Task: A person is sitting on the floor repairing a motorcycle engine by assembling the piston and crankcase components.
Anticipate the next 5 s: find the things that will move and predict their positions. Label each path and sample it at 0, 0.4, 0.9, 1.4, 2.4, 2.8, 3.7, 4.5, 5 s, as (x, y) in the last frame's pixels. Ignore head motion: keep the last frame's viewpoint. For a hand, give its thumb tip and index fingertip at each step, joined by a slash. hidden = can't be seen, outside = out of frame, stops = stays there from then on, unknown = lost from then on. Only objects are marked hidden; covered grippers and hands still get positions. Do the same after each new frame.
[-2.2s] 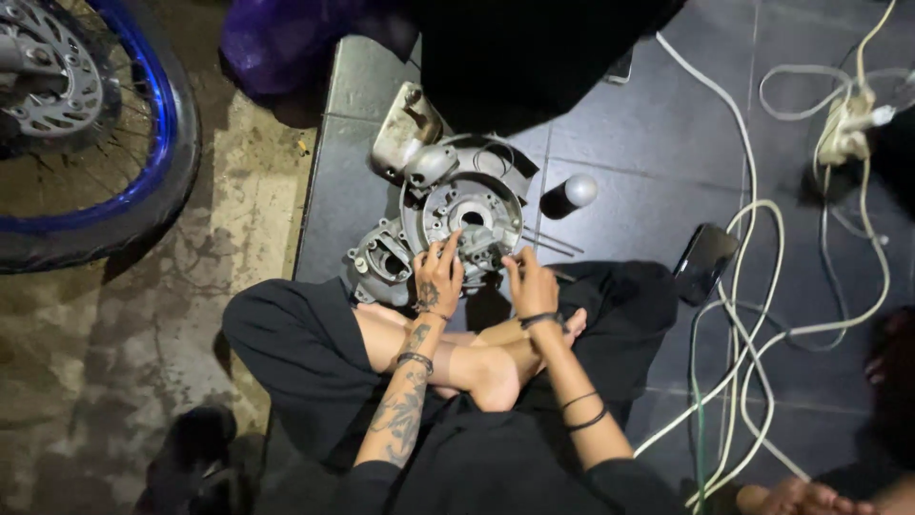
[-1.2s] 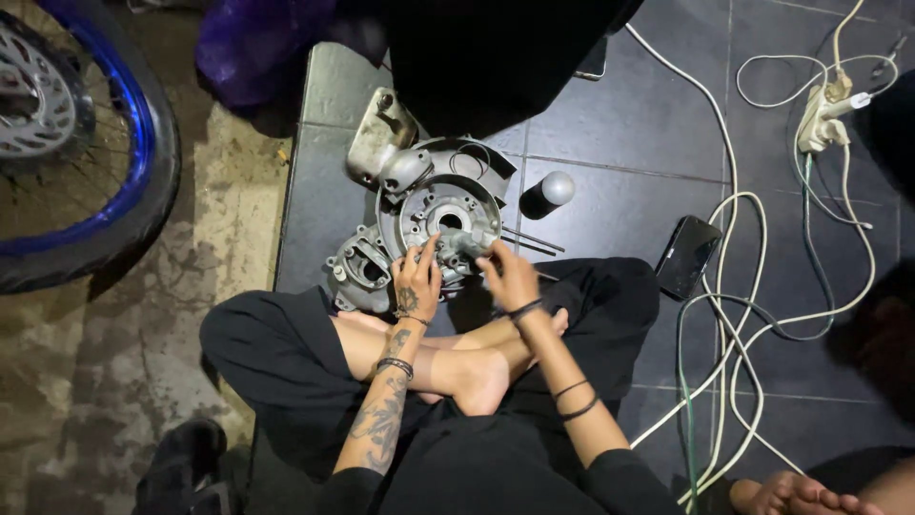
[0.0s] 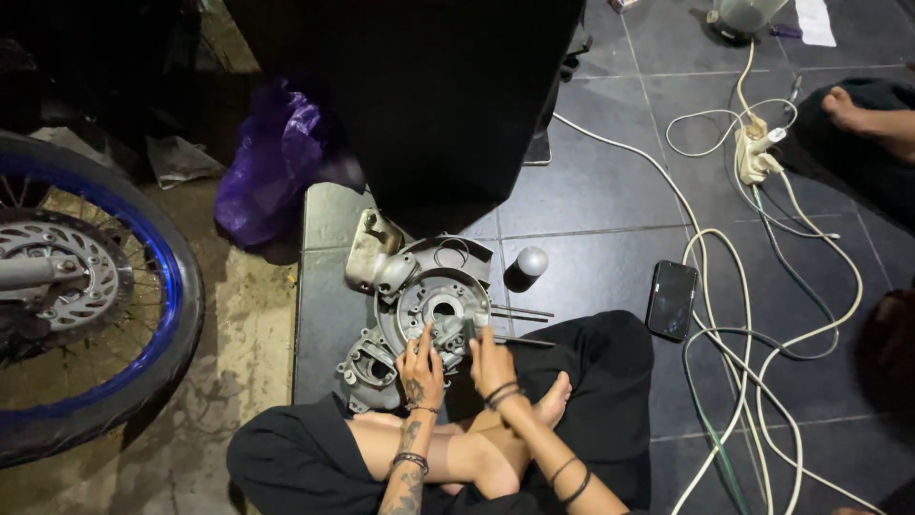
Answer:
small black cleaning brush: (472, 338) (469, 342) (466, 370) (476, 354) (467, 376) (471, 372) (473, 367) (465, 362) (491, 342)
right hand: (472, 341)/(480, 338) (465, 347)/(473, 345) (471, 376)/(477, 370) (475, 357)/(481, 354) (463, 377)/(469, 371) (470, 373)/(480, 361) (476, 368)/(480, 364) (468, 364)/(471, 362) (491, 339)/(494, 337)

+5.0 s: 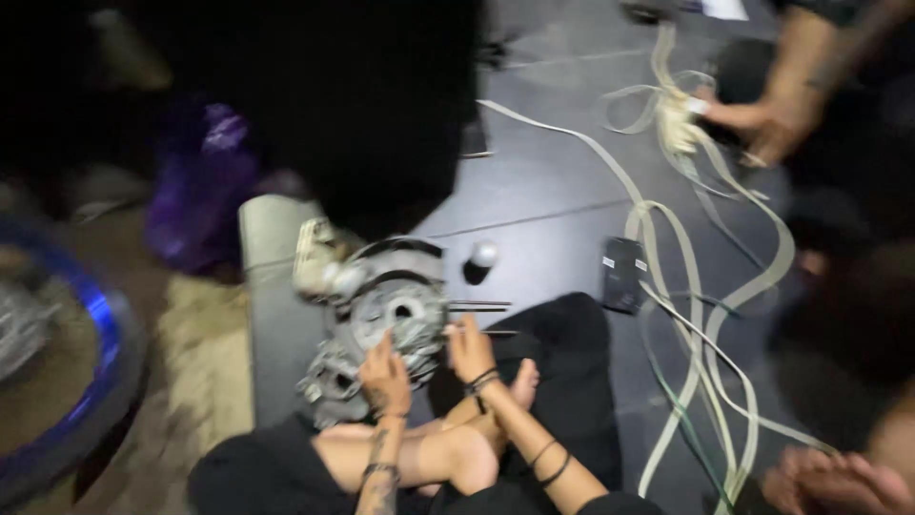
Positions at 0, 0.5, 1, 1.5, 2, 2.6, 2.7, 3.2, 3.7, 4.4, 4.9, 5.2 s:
small black cleaning brush: (450, 332) (426, 358) (429, 321) (477, 271) (456, 337) (431, 373) (371, 365) (383, 385) (398, 387) (415, 394) (412, 413) (407, 415)
small gray metal carburetor body: (415, 335) (404, 334) (405, 337) (409, 333) (410, 335) (401, 338) (401, 338) (401, 340) (400, 334) (399, 338) (395, 342) (403, 340)
left hand: (397, 352)/(389, 332) (391, 351)/(385, 326) (396, 351)/(390, 325) (395, 351)/(390, 326) (394, 351)/(389, 329) (408, 372)/(389, 341) (375, 371)/(358, 342) (382, 404)/(374, 365) (394, 401)/(391, 373) (417, 393)/(406, 365) (402, 391)/(392, 370) (397, 396)/(379, 375)
right hand: (450, 329)/(453, 326) (424, 366)/(428, 359) (427, 325)/(431, 320) (455, 295)/(452, 283) (457, 339)/(455, 327) (432, 373)/(417, 362) (431, 347)/(427, 322) (416, 343)/(408, 317) (418, 342)/(409, 314) (418, 339)/(410, 310) (414, 342)/(406, 313) (420, 343)/(414, 317)

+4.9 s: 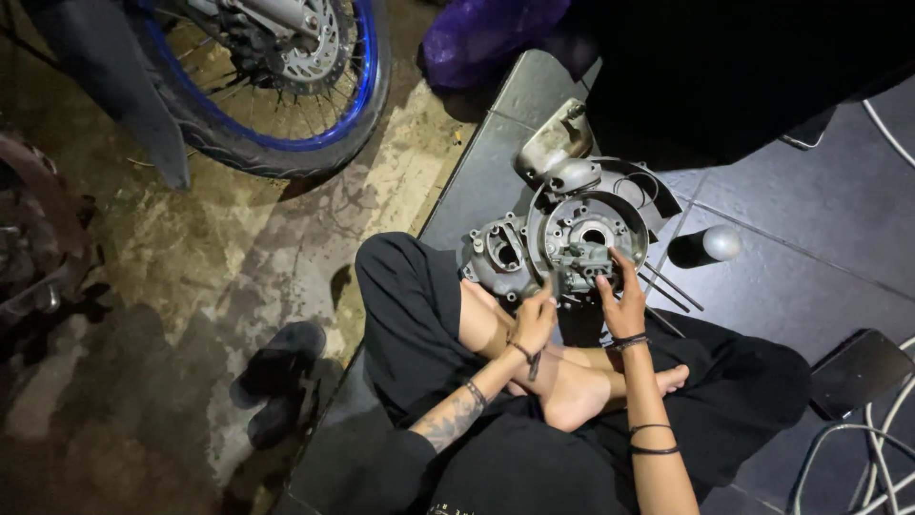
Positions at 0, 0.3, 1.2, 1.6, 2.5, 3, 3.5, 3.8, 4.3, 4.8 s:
small black cleaning brush: (545, 326) (543, 325) (554, 333) (638, 301) (651, 314) (736, 341) (730, 328) (730, 329) (733, 320) (725, 317)
small gray metal carburetor body: (585, 262) (590, 265) (593, 275) (593, 275) (593, 275) (588, 284) (686, 224) (729, 211) (721, 218) (709, 212)
left hand: (550, 303)/(554, 281) (546, 305)/(544, 276) (558, 317)/(554, 283) (563, 296)/(562, 282) (587, 293)/(577, 259) (573, 304)/(597, 261) (652, 244)/(710, 199) (699, 227)/(750, 191) (697, 233)/(734, 201) (688, 227)/(720, 178)
right hand: (598, 275)/(611, 245) (599, 280)/(612, 254) (580, 323)/(594, 304) (629, 313)/(626, 308) (640, 320)/(639, 313) (721, 335)/(718, 324) (726, 328)/(710, 315) (721, 331)/(706, 320) (724, 325)/(703, 312) (716, 323)/(698, 311)

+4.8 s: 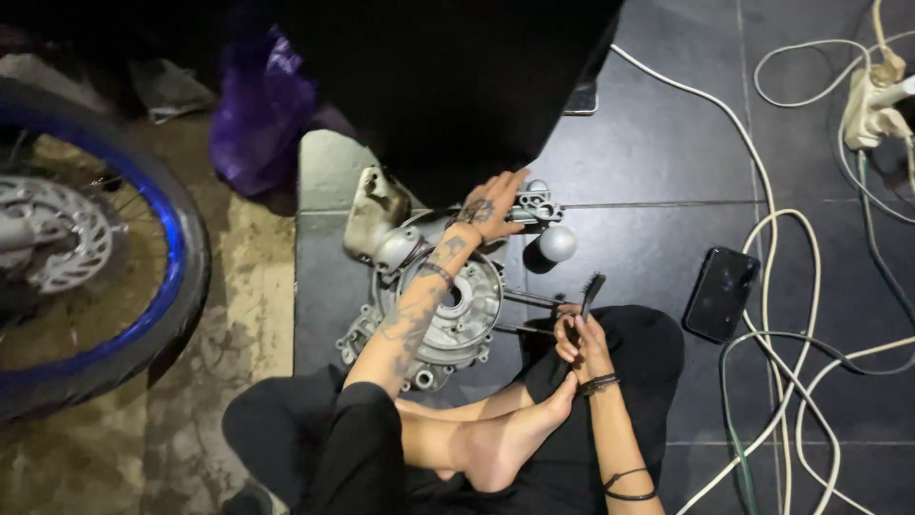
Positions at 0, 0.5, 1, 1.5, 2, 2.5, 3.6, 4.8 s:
small black cleaning brush: (585, 305) (582, 302) (586, 320) (539, 403) (478, 478) (423, 488) (459, 454) (426, 474)
rounded metal gear selector housing: (399, 246) (403, 231) (409, 287) (417, 427) (380, 493) (349, 495) (355, 488) (329, 503)
left hand: (521, 227)/(526, 169) (413, 253)/(401, 212) (413, 292)/(391, 261) (380, 412)/(408, 373) (371, 493)/(389, 437) (341, 511)/(366, 444) outside/(367, 439) outside/(349, 441)
right hand: (578, 316)/(562, 306) (571, 310)/(560, 300) (580, 323)/(559, 314) (544, 410)/(537, 404) (442, 468)/(464, 462) (408, 496)/(437, 473) (433, 465)/(459, 443) (399, 497)/(432, 464)

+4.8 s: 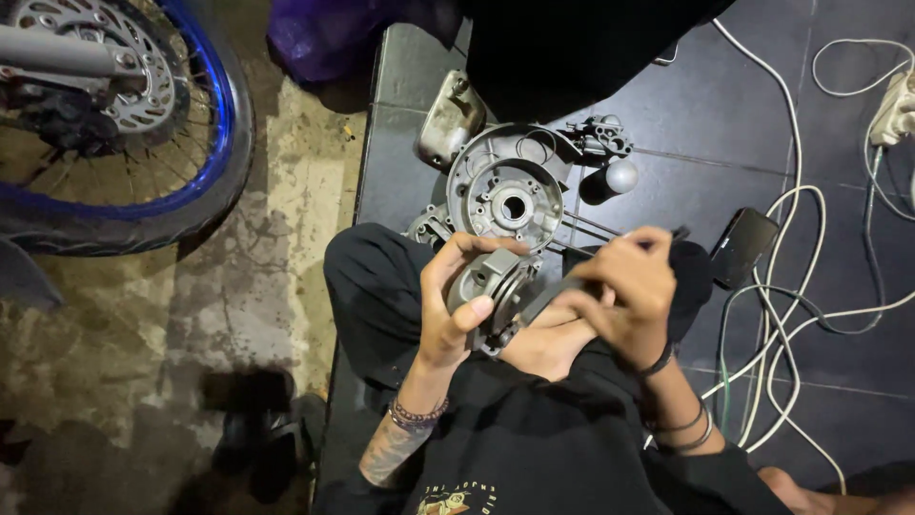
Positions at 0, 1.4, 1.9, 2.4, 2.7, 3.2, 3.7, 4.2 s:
small black cleaning brush: (569, 283) (552, 320) (547, 332) (546, 317) (537, 322) (557, 312) (559, 316) (551, 334)
rounded metal gear selector housing: (490, 292) (513, 310) (503, 304) (496, 305) (493, 302) (506, 312) (509, 318) (503, 311)
left hand: (490, 307)/(500, 251) (519, 317)/(507, 279) (526, 309)/(501, 274) (533, 311)/(508, 286) (523, 309)/(496, 282) (538, 327)/(518, 298) (544, 334)/(519, 301) (530, 320)/(506, 286)
right hand: (546, 297)/(569, 280) (562, 330)/(548, 322) (559, 342)/(545, 337) (558, 304)/(545, 336) (551, 314)/(531, 346) (572, 304)/(554, 343) (573, 311)/(557, 347) (561, 345)/(534, 343)

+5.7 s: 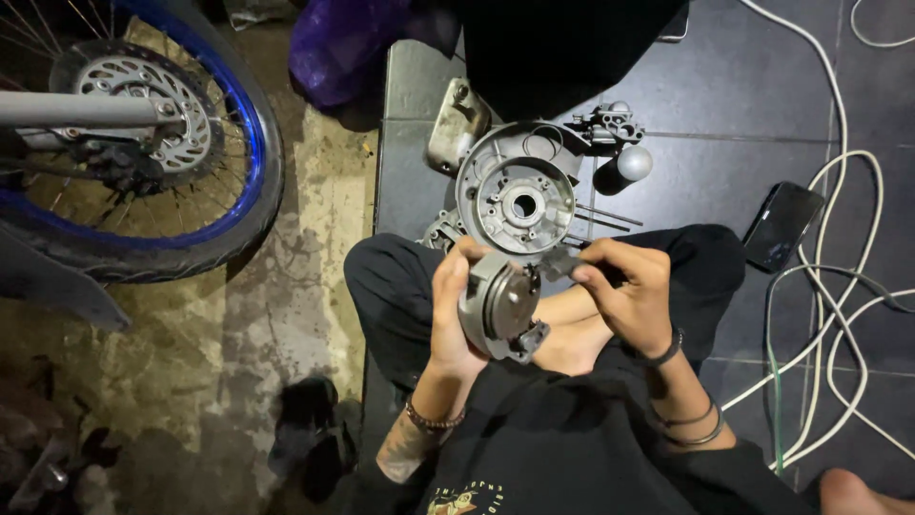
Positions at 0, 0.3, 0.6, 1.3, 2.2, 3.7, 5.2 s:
small black cleaning brush: (569, 263) (579, 277) (588, 261) (593, 270) (614, 218) (604, 305) (568, 300)
rounded metal gear selector housing: (502, 303) (490, 270) (505, 289) (519, 292) (503, 294) (526, 285) (504, 270)
left hand: (458, 258)/(489, 261) (451, 244)/(494, 223) (459, 247)/(523, 233) (477, 242)/(537, 228) (463, 257)/(529, 268) (532, 280)/(547, 242) (489, 241)/(526, 226)
right hand: (573, 268)/(575, 272) (567, 289)/(566, 273) (567, 283)/(576, 263) (581, 298)/(597, 256) (590, 242)/(621, 210) (608, 311)/(594, 297) (596, 310)/(587, 299)

